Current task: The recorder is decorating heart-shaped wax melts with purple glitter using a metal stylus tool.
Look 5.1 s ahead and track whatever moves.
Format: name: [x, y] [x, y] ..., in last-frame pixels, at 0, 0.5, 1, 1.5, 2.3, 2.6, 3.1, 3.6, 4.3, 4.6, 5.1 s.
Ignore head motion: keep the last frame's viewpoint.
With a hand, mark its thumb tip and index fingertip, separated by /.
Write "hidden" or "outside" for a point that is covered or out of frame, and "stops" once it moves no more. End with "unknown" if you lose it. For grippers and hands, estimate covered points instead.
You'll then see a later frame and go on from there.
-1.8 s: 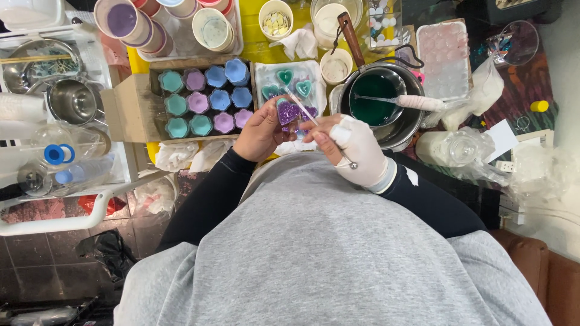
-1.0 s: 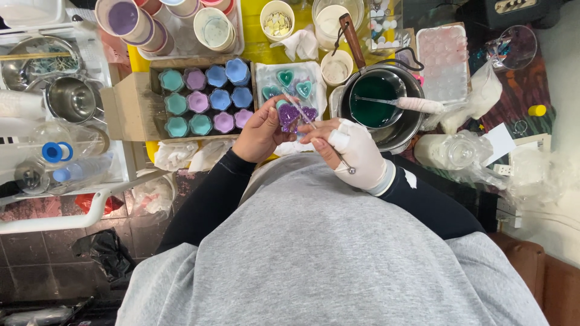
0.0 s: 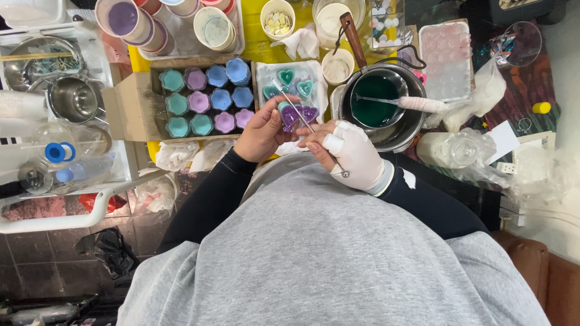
metal stylus with ball end: [311, 129] [314, 129] [313, 130] [345, 129] [319, 125] [339, 125] [339, 121] [334, 124] [332, 117] [310, 112] [300, 112]
teal wax heart fully topped with purple glitter: [289, 115] [288, 113] [289, 114] [284, 116] [282, 114] [284, 123] [293, 122] [291, 115] [287, 105] [278, 96] [269, 92]
left hand: [275, 109]/[297, 101] [274, 109]/[295, 98] [276, 111]/[294, 98] [272, 111]/[293, 101] [269, 115]/[279, 99] [272, 127]/[277, 113] [294, 137]/[290, 93] [301, 119]/[284, 105] [295, 114]/[273, 94] [276, 110]/[263, 78] [264, 99]/[264, 60]
right hand: [309, 147]/[303, 144] [313, 147]/[307, 146] [311, 149]/[307, 146] [345, 139]/[332, 138] [324, 144]/[318, 146] [345, 138]/[334, 142] [350, 140]/[340, 145] [337, 138]/[330, 147] [332, 129]/[328, 135] [310, 126]/[302, 123] [294, 116]/[284, 114]

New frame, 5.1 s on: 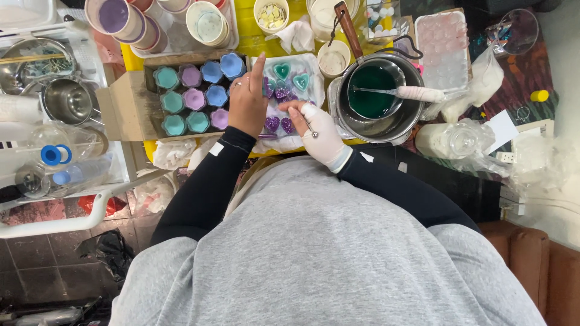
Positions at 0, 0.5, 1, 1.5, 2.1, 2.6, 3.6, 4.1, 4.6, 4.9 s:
metal stylus with ball end: [297, 108] [300, 97] [301, 99] [308, 100] [307, 110] [304, 113] [312, 106] [315, 105] [310, 115] [302, 113]
teal wax heart fully topped with purple glitter: [266, 88] [270, 90] hidden hidden hidden hidden [280, 96] [283, 96] [285, 139] [290, 143]
left hand: [261, 96]/[260, 56] [262, 82]/[271, 53] [270, 83]/[287, 56] [273, 83]/[291, 58] [283, 83]/[298, 60] [279, 82]/[293, 58] [279, 109]/[255, 73] [289, 110]/[260, 67] [275, 146]/[276, 75] [281, 151]/[271, 73]
right hand: [291, 112]/[281, 110] [292, 97]/[281, 99] [293, 100]/[281, 101] [302, 99]/[290, 96] [298, 109]/[289, 108] [296, 112]/[287, 110] [309, 119]/[298, 115] [313, 118]/[302, 116] [295, 164]/[316, 138] [292, 162]/[316, 146]

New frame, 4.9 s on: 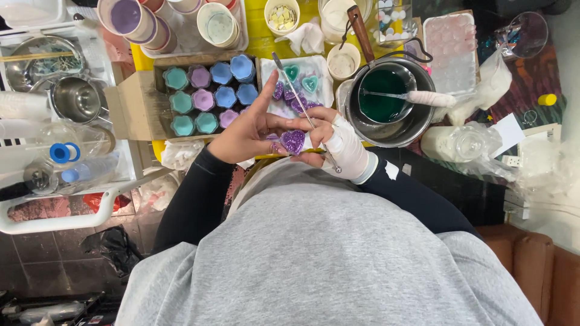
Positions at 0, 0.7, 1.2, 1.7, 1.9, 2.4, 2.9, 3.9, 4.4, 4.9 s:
metal stylus with ball end: [305, 112] [354, 104] [355, 108] [355, 105] [353, 106] [371, 93] [382, 97] [329, 109] [297, 101] [285, 94]
teal wax heart fully topped with purple glitter: [293, 141] [329, 129] [332, 134] [333, 132] [331, 134] [346, 124] [355, 126] [316, 135] [295, 118] hidden
left hand: [284, 149]/[275, 72] [278, 108]/[290, 108] [297, 94]/[290, 92] [296, 90]/[299, 84] [302, 88]/[295, 84] [290, 85]/[288, 78] [297, 135]/[274, 120] [301, 152]/[283, 134] [290, 144]/[277, 108] [273, 138]/[254, 116]
right hand: [295, 160]/[318, 145] [327, 147]/[356, 136] [327, 153]/[360, 141] [330, 151]/[361, 140] [328, 152]/[358, 139] [341, 142]/[374, 133] [349, 144]/[382, 134] [318, 151]/[334, 142] [302, 130]/[302, 124] [298, 117]/[289, 113]

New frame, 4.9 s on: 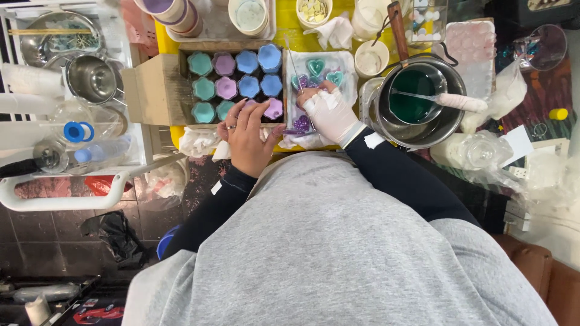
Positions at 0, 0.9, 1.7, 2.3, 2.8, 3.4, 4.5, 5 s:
metal stylus with ball end: [299, 83] [291, 83] [311, 62] [310, 69] [310, 70] [322, 62] [280, 121] [283, 131]
teal wax heart partly topped with purple glitter: [300, 82] [300, 82] [300, 82] hidden hidden [298, 104] [218, 140] [223, 141]
left hand: [284, 127]/[268, 104] [275, 127]/[248, 102] [273, 124]/[250, 100] [272, 124]/[250, 99] [271, 125]/[251, 101] [280, 97]/[306, 96] [187, 141]/[218, 118] [192, 139]/[224, 118]
right hand: [310, 108]/[301, 103] [303, 105]/[295, 101] [297, 93]/[302, 74] [304, 90]/[305, 73] [306, 87]/[303, 73] [306, 115]/[304, 93] [277, 143]/[275, 133] [279, 142]/[280, 139]

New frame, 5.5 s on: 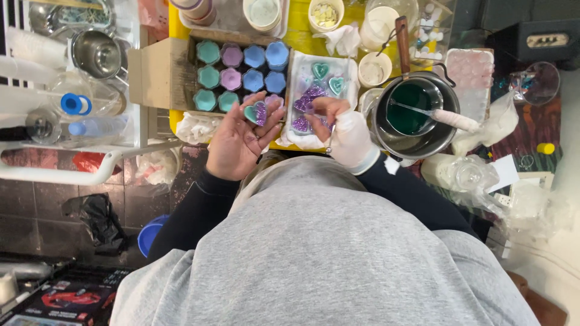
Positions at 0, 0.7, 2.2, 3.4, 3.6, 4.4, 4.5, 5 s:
metal stylus with ball end: [333, 118] [427, 94] [404, 103] [413, 92] [414, 88] [420, 85] [411, 83] [395, 90]
teal wax heart partly topped with purple glitter: [256, 113] [340, 114] [334, 118] [332, 119] [333, 119] [337, 122] [336, 122] [332, 126]
slim purple glitter scoop: [314, 112] [374, 119] [363, 120] [361, 116] [362, 117] [362, 119] [360, 120] [350, 122]
left hand: [233, 102]/[262, 95] [329, 95]/[355, 100] [324, 99]/[349, 104] [321, 101]/[346, 104] [322, 100]/[347, 104] [323, 104]/[350, 105] [322, 105]/[348, 105] [318, 109]/[346, 110]
right hand: [311, 119]/[328, 117] [372, 125]/[396, 136] [364, 133]/[383, 146] [363, 123]/[384, 138] [368, 129]/[386, 141] [365, 133]/[389, 144] [364, 131]/[387, 140] [355, 134]/[371, 144]

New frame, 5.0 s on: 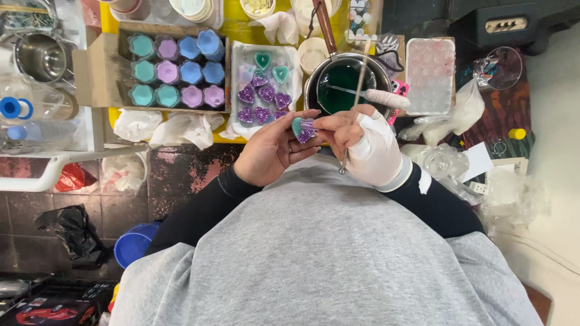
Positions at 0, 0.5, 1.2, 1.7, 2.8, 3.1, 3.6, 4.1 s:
metal stylus with ball end: [359, 91] [360, 90] [368, 81] [283, 113] [281, 102] [272, 109] [255, 95] [307, 107]
teal wax heart partly topped with purple glitter: [303, 129] [300, 130] [288, 125] [201, 123] [192, 122] [197, 120] [205, 122] [238, 117]
slim purple glitter scoop: [315, 126] [317, 128] [319, 125] [268, 119] [263, 112] [259, 114] [254, 122] [267, 113]
left hand: [286, 112]/[315, 112] [285, 112]/[312, 114] [273, 107]/[302, 109] [178, 116]/[204, 101] [167, 114]/[195, 101] [172, 111]/[202, 99] [182, 113]/[210, 103] [214, 101]/[244, 99]
right hand: [324, 137]/[339, 146] [320, 138]/[340, 147] [329, 123]/[347, 129] [268, 123]/[275, 116] [272, 101]/[280, 105] [263, 114]/[267, 111] [255, 128]/[258, 118] [283, 107]/[302, 117]

